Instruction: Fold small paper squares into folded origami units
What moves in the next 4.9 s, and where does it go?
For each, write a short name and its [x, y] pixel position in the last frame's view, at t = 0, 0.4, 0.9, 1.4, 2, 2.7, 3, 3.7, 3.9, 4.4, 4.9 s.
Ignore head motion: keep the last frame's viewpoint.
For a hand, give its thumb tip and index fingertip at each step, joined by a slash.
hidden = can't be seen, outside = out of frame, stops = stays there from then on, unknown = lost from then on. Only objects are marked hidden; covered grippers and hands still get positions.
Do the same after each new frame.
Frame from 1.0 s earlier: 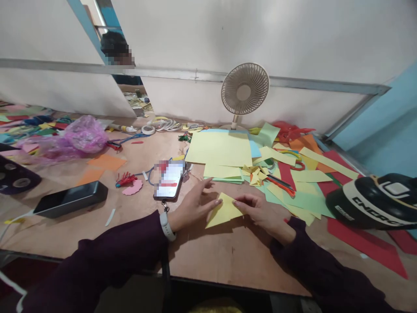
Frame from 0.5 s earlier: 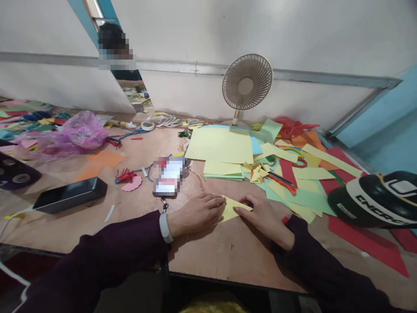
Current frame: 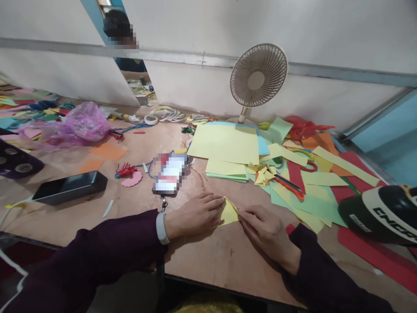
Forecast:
left hand: [224, 220]/[227, 208] [224, 219]/[228, 207] [218, 215]/[231, 211] [217, 215]/[231, 209] [220, 220]/[231, 215] [220, 220]/[228, 216] [219, 220]/[227, 216] [229, 241]/[238, 217] [229, 245]/[238, 217] stops
right hand: [244, 217]/[237, 216] [246, 219]/[243, 219] [243, 230]/[235, 224] [234, 228]/[231, 225] [235, 230]/[230, 226] [233, 231]/[227, 230] [232, 232]/[227, 230] [231, 237]/[227, 234] [234, 237]/[230, 235] [230, 203]/[234, 185] [230, 195]/[232, 180]

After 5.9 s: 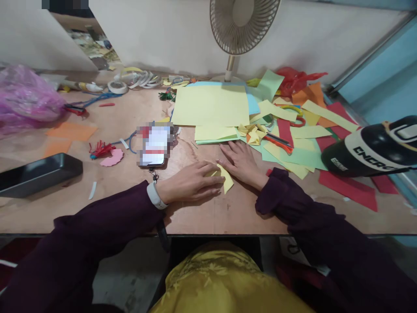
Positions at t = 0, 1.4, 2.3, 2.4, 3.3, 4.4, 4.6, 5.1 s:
small folded yellow paper: [225, 178] [226, 176] [219, 173] [219, 173] [230, 164] stops
left hand: [219, 191]/[226, 183] [218, 189]/[226, 183] [214, 177]/[216, 167] [215, 176]/[215, 167] [224, 207]/[230, 175] [231, 210]/[234, 178] [229, 210]/[232, 181] [225, 204]/[229, 183]
right hand: [218, 160]/[220, 146] [231, 187]/[234, 158] [220, 187]/[216, 181] [221, 186]/[217, 180] [240, 166]/[239, 168] [234, 157]/[236, 161] stops

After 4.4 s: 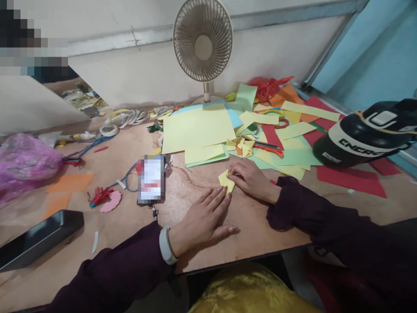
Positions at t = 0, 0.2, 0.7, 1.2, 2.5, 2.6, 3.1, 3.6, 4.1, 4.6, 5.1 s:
left hand: [237, 233]/[233, 196] [235, 233]/[232, 199] [229, 227]/[230, 202] [231, 227]/[234, 198] [234, 234]/[233, 198] [234, 235]/[233, 198] [233, 236]/[233, 199] [234, 236]/[235, 199] [234, 237]/[235, 200] [244, 218]/[235, 196] [247, 217]/[237, 199]
right hand: [229, 174]/[232, 178] [229, 175]/[231, 178] [230, 176]/[230, 179] [230, 175]/[230, 179] [227, 174]/[230, 177] [227, 174]/[230, 177] [226, 174]/[230, 176] [226, 173]/[232, 172] [225, 178]/[229, 164] stops

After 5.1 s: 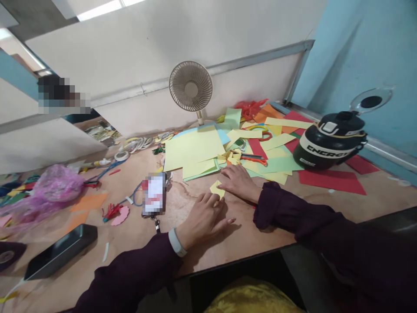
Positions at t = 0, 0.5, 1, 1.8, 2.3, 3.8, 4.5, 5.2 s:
small folded yellow paper: [218, 190] [218, 193] [218, 195] [211, 198] stops
left hand: [234, 220]/[227, 206] [229, 242]/[220, 223] [227, 254]/[221, 228] [209, 197]/[212, 194] [205, 211]/[215, 206] [208, 214]/[211, 214] [210, 219]/[216, 210] [211, 220]/[215, 213]
right hand: [218, 185]/[221, 174] [217, 180]/[220, 180] [219, 183]/[224, 185] [218, 195]/[213, 198] [217, 207]/[217, 208] [214, 198]/[218, 201] [214, 196]/[216, 198] [219, 200]/[222, 197]

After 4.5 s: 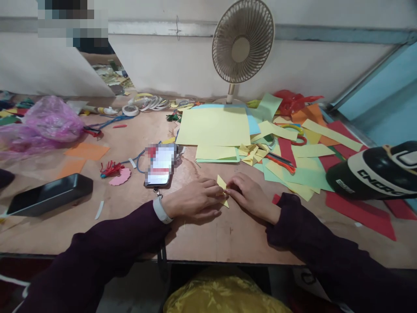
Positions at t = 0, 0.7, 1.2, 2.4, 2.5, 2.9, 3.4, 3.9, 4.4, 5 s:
left hand: [221, 212]/[228, 205] [222, 214]/[225, 207] [221, 213]/[227, 206] [213, 200]/[221, 200] [213, 200]/[221, 200] [213, 200]/[221, 201] [212, 201]/[217, 204] [213, 206]/[226, 201] [215, 204]/[222, 203] [217, 202]/[219, 203]
right hand: [227, 188]/[229, 190] [231, 193]/[234, 191] [233, 194]/[233, 190] [230, 203]/[240, 201] [229, 201]/[238, 200] [223, 197]/[224, 198] [223, 191]/[224, 193] [223, 189]/[225, 186] [227, 187]/[227, 188] [227, 192]/[228, 191]

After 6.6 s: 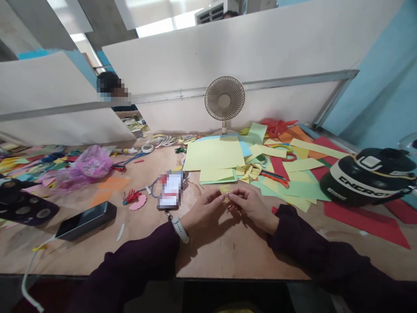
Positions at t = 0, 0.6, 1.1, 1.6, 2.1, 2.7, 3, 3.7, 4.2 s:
small folded yellow paper: [225, 194] [223, 198] [221, 219] [223, 220] [222, 217] [222, 217] [220, 217] [222, 218] [222, 214]
left hand: [226, 195]/[230, 199] [223, 198]/[218, 204] [225, 212]/[219, 214] [219, 221]/[223, 220] [219, 224]/[223, 223] [216, 224]/[223, 223] [217, 223]/[223, 223] [217, 224]/[223, 226] [221, 220]/[223, 222]
right hand: [227, 194]/[229, 198] [234, 197]/[228, 188] [229, 222]/[219, 224] [225, 227]/[225, 226] [227, 224]/[224, 224] [227, 222]/[225, 220] [228, 223]/[224, 224] [228, 225]/[226, 229] [226, 219]/[225, 221]

